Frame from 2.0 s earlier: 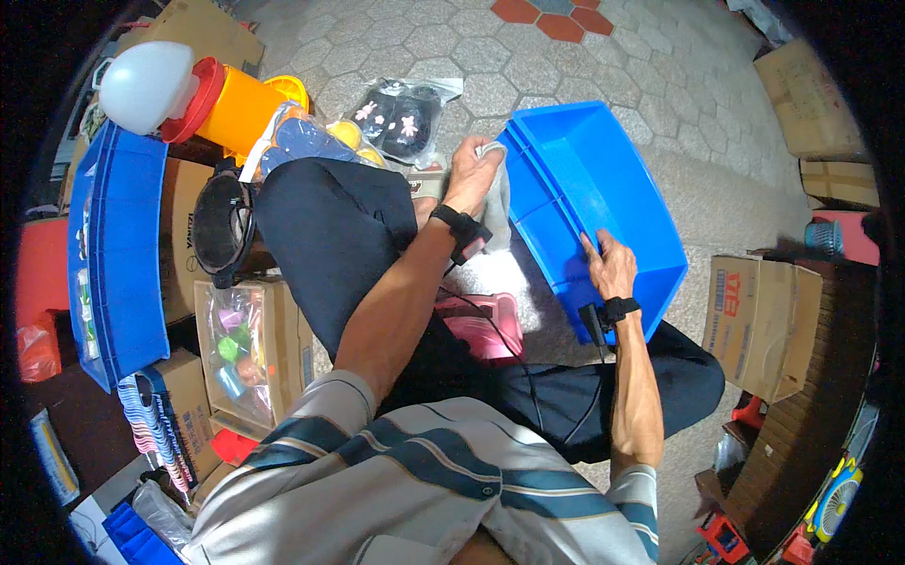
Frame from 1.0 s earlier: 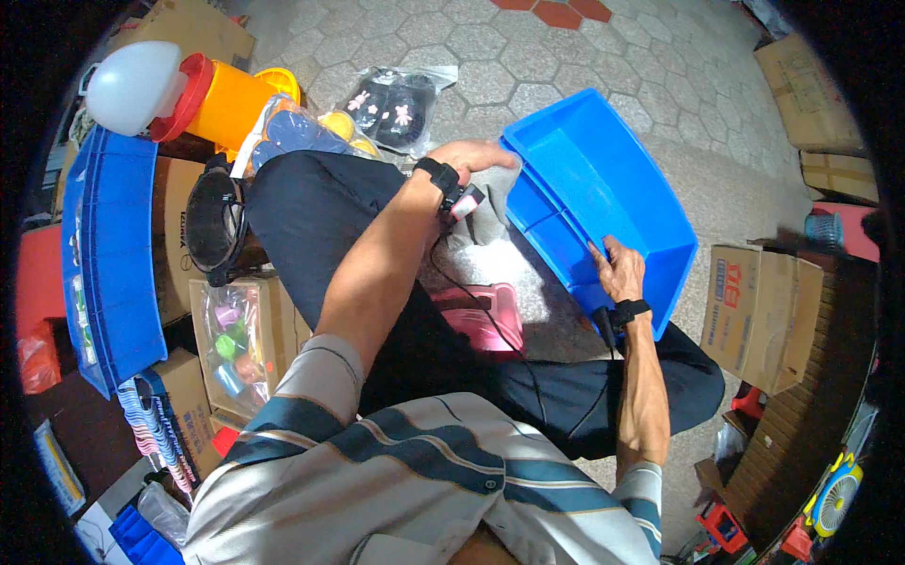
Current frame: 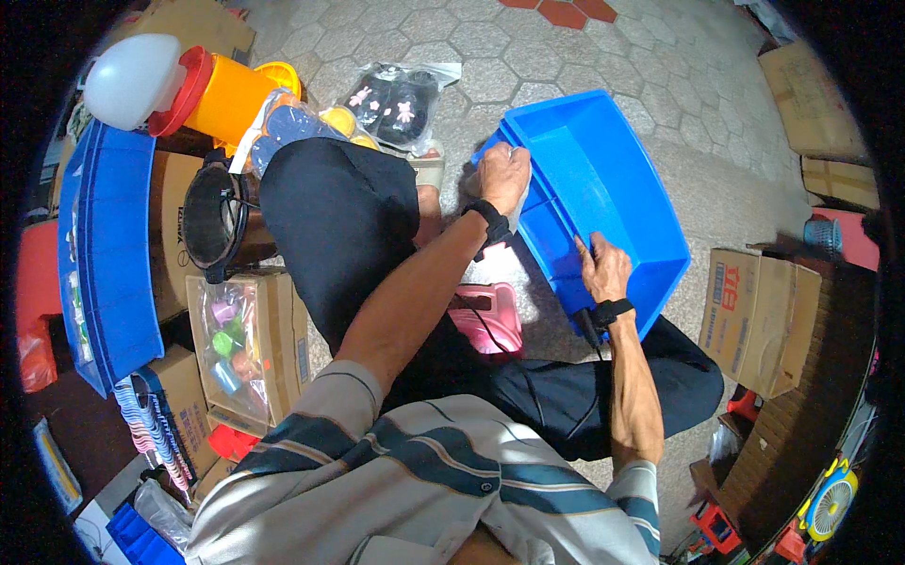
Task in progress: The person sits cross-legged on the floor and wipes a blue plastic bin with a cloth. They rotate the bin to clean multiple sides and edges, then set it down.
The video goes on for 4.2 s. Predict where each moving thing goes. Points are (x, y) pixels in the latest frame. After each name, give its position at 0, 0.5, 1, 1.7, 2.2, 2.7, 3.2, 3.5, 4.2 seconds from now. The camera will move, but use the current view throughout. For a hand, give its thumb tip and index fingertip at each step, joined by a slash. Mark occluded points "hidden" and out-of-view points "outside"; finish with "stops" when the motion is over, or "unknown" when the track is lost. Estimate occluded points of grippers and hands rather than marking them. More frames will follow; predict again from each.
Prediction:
grey cleaning cloth: (515, 206) (488, 190) (540, 213) (535, 215) (513, 194) (515, 184) (514, 185) (507, 189) (531, 215)
left hand: (518, 151)/(513, 160) (476, 144)/(471, 153) (574, 187)/(565, 190) (557, 182)/(552, 185) (530, 155)/(530, 150) (533, 133)/(522, 128) (524, 127)/(516, 137) (501, 138)/(503, 148) (564, 186)/(553, 192)
right hand: (578, 240)/(594, 253) (599, 222)/(614, 242) (597, 213)/(611, 232) (583, 217)/(597, 232) (581, 219)/(594, 229) (581, 220)/(593, 229) (570, 223)/(584, 235) (575, 223)/(589, 235) (575, 207)/(587, 218)

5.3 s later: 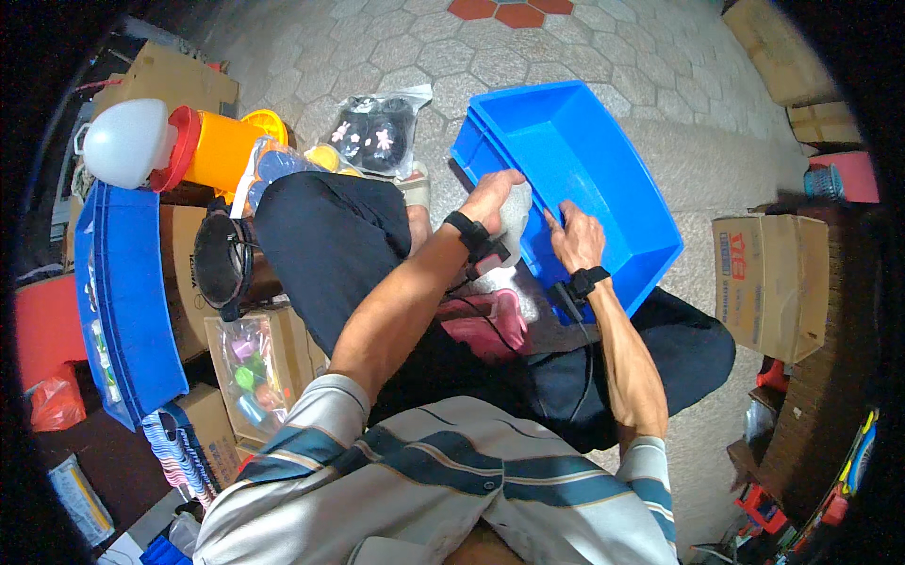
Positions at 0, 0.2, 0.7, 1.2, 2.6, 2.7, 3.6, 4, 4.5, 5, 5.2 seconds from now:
empty blue plastic bin: (567, 192) (566, 192) (569, 193) (568, 193) (582, 186) stops
grey cleaning cloth: (516, 218) (511, 233) (520, 221) (525, 218) (523, 190) (524, 186) (510, 174) (517, 185) (527, 226) (539, 233) (534, 230)
left hand: (522, 176)/(525, 186) (531, 194)/(533, 207) (533, 177)/(529, 191) (521, 173)/(521, 185) (535, 145)/(535, 152) (539, 139)/(541, 138) (561, 180)/(564, 162) (570, 212)/(582, 202) (555, 198)/(556, 194) (562, 204)/(554, 200) (554, 196)/(547, 192)
right hand: (545, 214)/(562, 219) (557, 209)/(573, 217) (553, 210)/(569, 219) (549, 212)/(565, 221) (597, 243)/(608, 256) (596, 236)/(610, 252) (587, 236)/(603, 255) stops

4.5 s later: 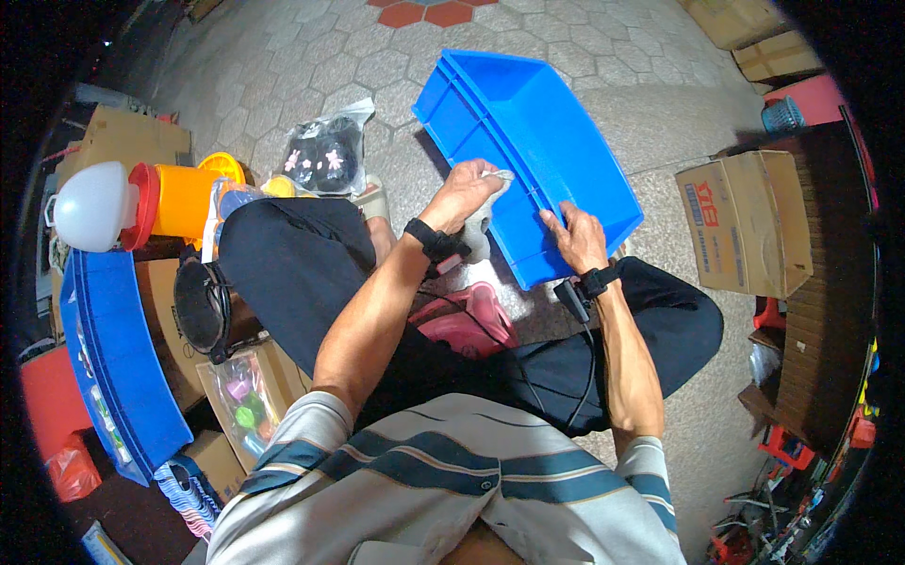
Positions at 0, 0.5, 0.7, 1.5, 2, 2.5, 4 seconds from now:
grey cleaning cloth: (482, 215) (497, 219) (491, 217) (490, 230) (480, 231) (497, 227) (486, 207)
left hand: (504, 181)/(505, 178) (514, 186)/(506, 184) (504, 180)/(497, 178) (512, 192)/(501, 207) (511, 211)/(498, 204) (527, 199)/(519, 204) (501, 171)/(504, 168)
right hand: (543, 211)/(562, 226) (538, 214)/(559, 228) (538, 212)/(559, 226) (527, 222)/(549, 230) (540, 224)/(560, 234) (536, 224)/(557, 232) (552, 209)/(575, 221)

